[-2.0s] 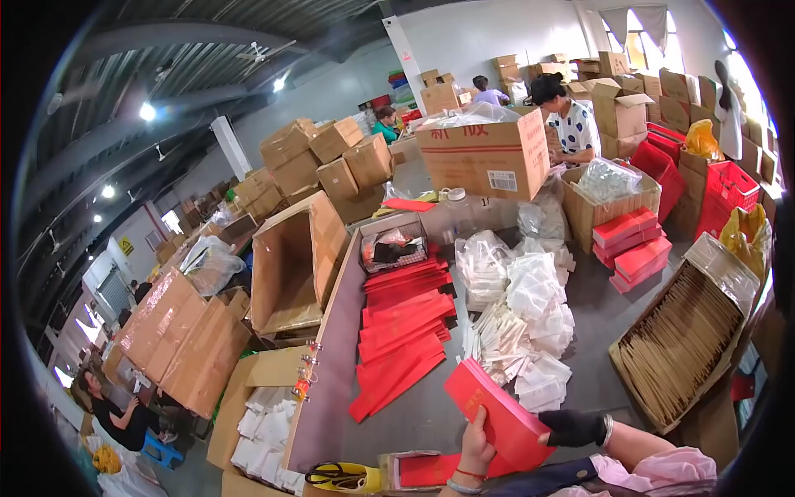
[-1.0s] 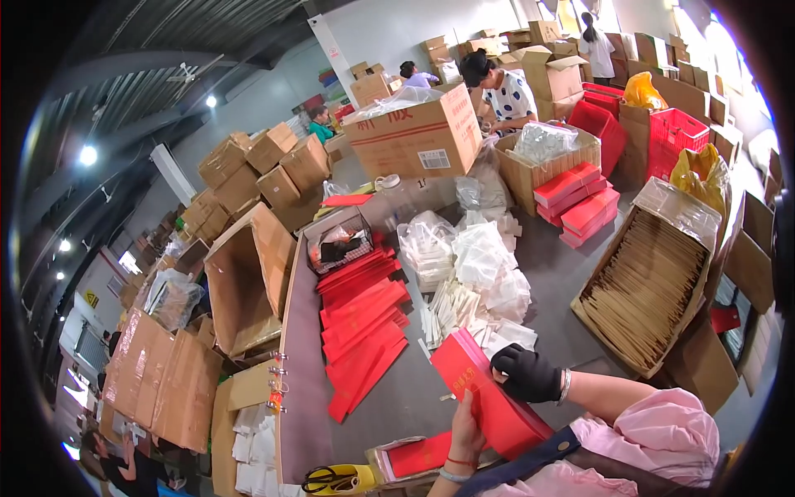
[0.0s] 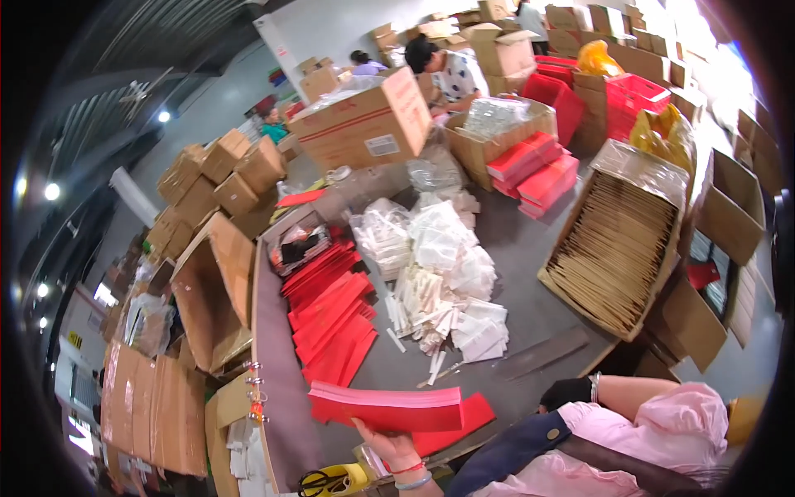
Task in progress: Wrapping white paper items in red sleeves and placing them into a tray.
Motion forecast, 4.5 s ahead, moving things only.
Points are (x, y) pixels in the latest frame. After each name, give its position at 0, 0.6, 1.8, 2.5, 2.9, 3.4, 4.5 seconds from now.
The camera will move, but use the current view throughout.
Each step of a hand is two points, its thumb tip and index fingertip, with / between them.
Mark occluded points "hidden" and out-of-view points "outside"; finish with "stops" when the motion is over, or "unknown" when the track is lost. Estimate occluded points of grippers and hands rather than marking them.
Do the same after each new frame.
stack of red paper sleeves: (385, 408) (411, 407) (435, 394) (439, 417) (447, 425) (423, 431) (420, 433)
left hand: (351, 418)/(362, 399) (367, 416)/(382, 396) (391, 406)/(407, 384) (362, 432)/(369, 409) (423, 451)/(406, 435) (395, 454)/(374, 432) (480, 431)/(462, 396)
right hand: (549, 415)/(544, 413) (576, 411)/(577, 406) (593, 402)/(594, 403) (507, 390)/(490, 378) (535, 388)/(523, 361) (513, 400)/(508, 390) (480, 424)/(465, 400)

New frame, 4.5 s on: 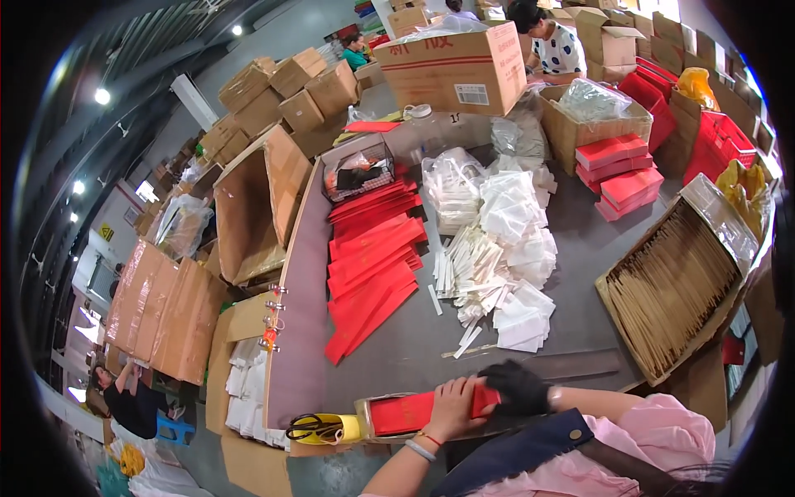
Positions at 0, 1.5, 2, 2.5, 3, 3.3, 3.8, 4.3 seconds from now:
clear plastic guide strip: (569, 365) (520, 393) (532, 386) stops
pair of wooden chopsticks: hidden hidden hidden hidden hidden (667, 265) (537, 366) (523, 387)
folded white napkin: hidden hidden hidden hidden hidden (523, 343) (521, 391) hidden
white wrapped toothpick: hidden (462, 346) (484, 345) (493, 338) stops
left hand: (482, 418)/(477, 377) (483, 389)/(461, 369) (462, 358)/(461, 357) (518, 359)/(511, 351) (510, 354)/(503, 348) (509, 355)/(503, 349) (505, 398)/(502, 388) (500, 415)/(498, 383)
right hand: (488, 414)/(481, 383) (514, 385)/(505, 353) (555, 347)/(549, 315) (666, 320)/(670, 313) (664, 320)/(668, 316) (672, 308)/(674, 300) (580, 366)/(577, 357) (553, 380)/(548, 372)

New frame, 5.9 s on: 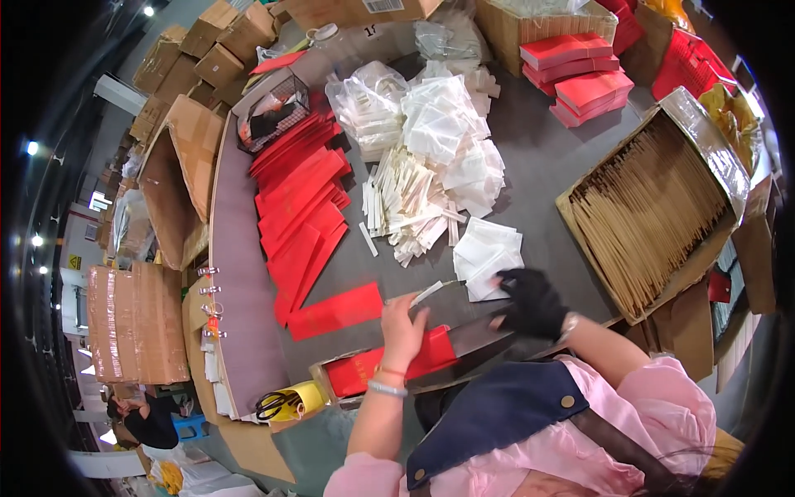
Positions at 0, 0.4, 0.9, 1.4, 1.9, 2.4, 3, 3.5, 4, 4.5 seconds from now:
clear plastic guide strip: (479, 334) (505, 318) (505, 318) (505, 318) (505, 318) (524, 315) (507, 314) (505, 313) (486, 316) (498, 315)
pair of wooden chopsticks: hidden hidden hidden (508, 298) (491, 317) hidden hidden hidden hidden hidden
red paper sleeve: hidden hidden hidden hidden (394, 360) (403, 353) (320, 326) stops
folded white napkin: hidden hidden (488, 275) (488, 329) hidden hidden hidden hidden hidden hidden
white wrapped toothpick: (427, 292) (458, 283) hidden hidden hidden hidden hidden hidden hidden hidden
left hand: (427, 317)/(414, 302) (446, 295)/(440, 293) (476, 296)/(463, 292) (465, 347)/(459, 329) (465, 356)/(457, 323) (464, 347)/(472, 329) (453, 361)/(457, 334) (456, 338)/(420, 318) (456, 337)/(421, 310) (386, 242)/(375, 243)
right hand: (501, 321)/(498, 286) (647, 248)/(655, 237) (645, 251)/(650, 245) (570, 296)/(562, 287) (518, 311)/(518, 301) (500, 333)/(502, 312) (519, 328)/(525, 307) (519, 328)/(519, 298) (475, 348)/(470, 316) (488, 286)/(478, 257)

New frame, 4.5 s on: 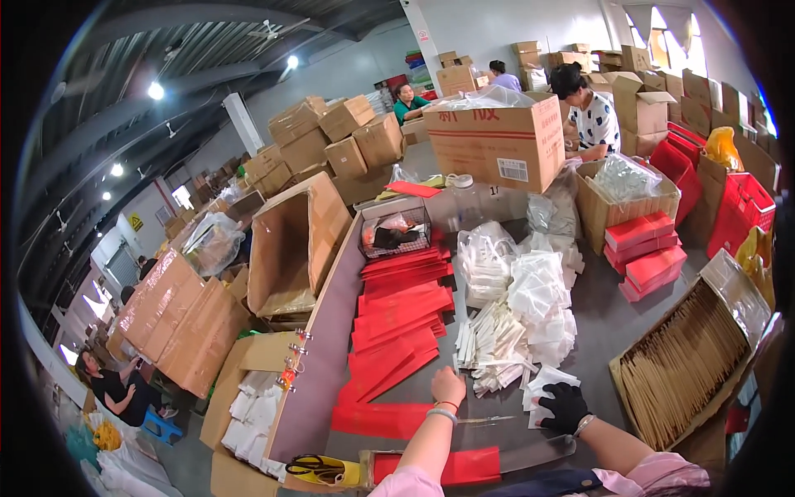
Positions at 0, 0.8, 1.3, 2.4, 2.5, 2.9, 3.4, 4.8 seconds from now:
clear plastic guide strip: (538, 452) (538, 452) (538, 452) (538, 452) (538, 452) (538, 452) (538, 452) (551, 431)
folded white napkin: hidden hidden hidden hidden hidden (534, 396) (529, 451) hidden
left hand: (461, 375)/(451, 373) (470, 387)/(466, 388) (485, 355)/(485, 355) (536, 393)/(531, 392) (535, 394)/(531, 392) (528, 395)/(523, 395) (518, 460)/(512, 460) (506, 465)/(516, 449)
right hand: (537, 427)/(536, 402) (556, 418)/(560, 394) (565, 425)/(570, 403) (657, 390)/(665, 376) (669, 386)/(680, 372) (674, 394)/(678, 392) (673, 392)/(677, 390) (528, 462)/(532, 435)

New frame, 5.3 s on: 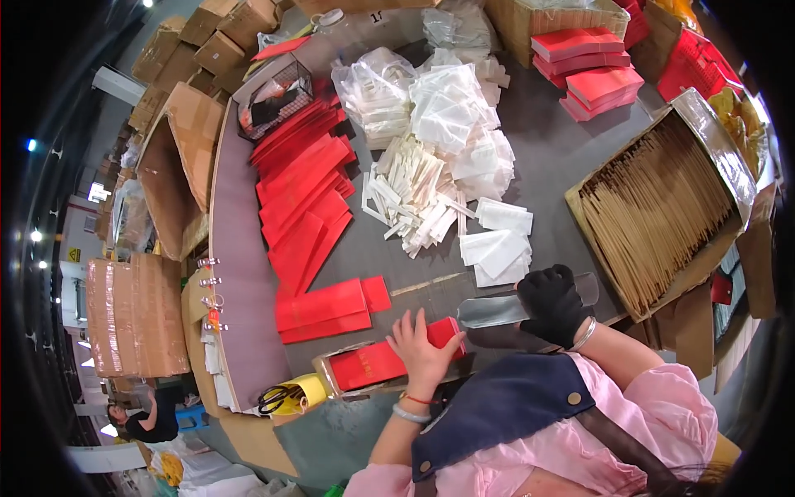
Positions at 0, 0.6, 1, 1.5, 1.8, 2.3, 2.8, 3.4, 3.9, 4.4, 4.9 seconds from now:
clear plastic guide strip: (512, 306) (482, 325) (531, 305) (531, 305) (531, 305) (531, 305) (531, 305) (531, 305) (516, 291) (509, 309) (513, 306)
red paper sleeve: hidden hidden hidden hidden hidden hidden hidden (393, 354) (332, 301) (319, 281) (319, 281)
folded white napkin: hidden hidden hidden hidden hidden (500, 260) (490, 323) hidden hidden hidden hidden
left hand: (453, 335)/(417, 311) (452, 290)/(433, 266) (427, 247)/(426, 242) (450, 245)/(442, 237) (460, 260)/(454, 260) (488, 275)/(477, 269) (463, 342)/(457, 314) (470, 334)/(469, 305) (400, 321)/(395, 305) (460, 336)/(423, 313) (461, 334)/(421, 312)
right hand: (522, 326)/(523, 289) (494, 322)/(488, 287) (559, 279)/(565, 250) (577, 267)/(584, 241) (626, 251)/(637, 233) (644, 248)/(648, 238) (548, 303)/(538, 291) (482, 329)/(481, 312) (524, 318)/(531, 278) (526, 334)/(524, 296) (529, 332)/(528, 294)

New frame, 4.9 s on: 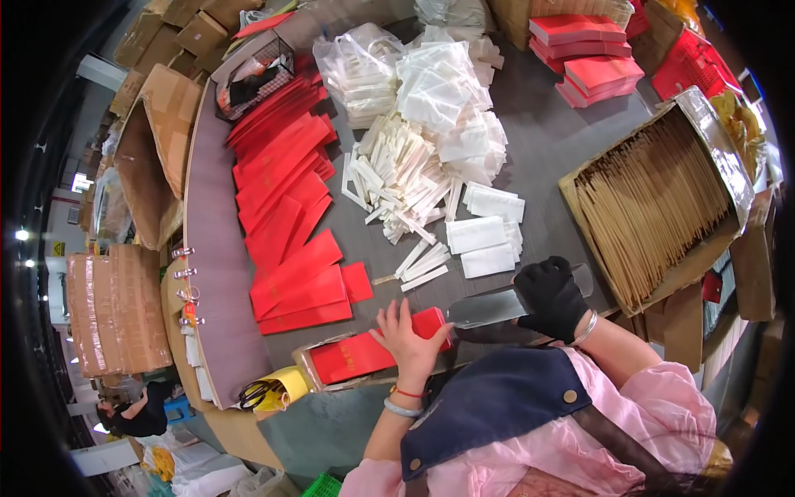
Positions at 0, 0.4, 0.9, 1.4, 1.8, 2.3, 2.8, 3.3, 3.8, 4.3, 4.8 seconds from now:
clear plastic guide strip: (504, 303) (486, 311) (499, 306) (499, 306) (499, 306) (499, 306) (499, 306) (499, 306) (499, 306) (499, 306) (492, 305)
pair of wooden chopsticks: hidden hidden hidden hidden (663, 191) (514, 250) (498, 290) (498, 303) (483, 305) hidden hidden
folded white napkin: hidden hidden hidden (472, 235) (477, 234) (491, 284) (489, 311) (489, 311) (471, 314) hidden hidden
left hand: (446, 326)/(403, 302) (443, 326)/(403, 300) (415, 285)/(412, 284) (453, 252)/(444, 234) (455, 252)/(448, 240) (463, 293)/(458, 289) (443, 328)/(444, 323) (475, 336)/(458, 305) (462, 342)/(449, 306) (464, 333)/(453, 296) (460, 333)/(458, 294)
right hand: (517, 325)/(517, 285) (473, 340)/(471, 301) (632, 236)/(644, 221) (646, 243)/(650, 235) (653, 238)/(654, 229) (556, 268)/(550, 260) (546, 287)/(537, 278) (542, 294)/(536, 283) (521, 299)/(516, 292) (494, 303)/(495, 286) (491, 313)/(493, 281)

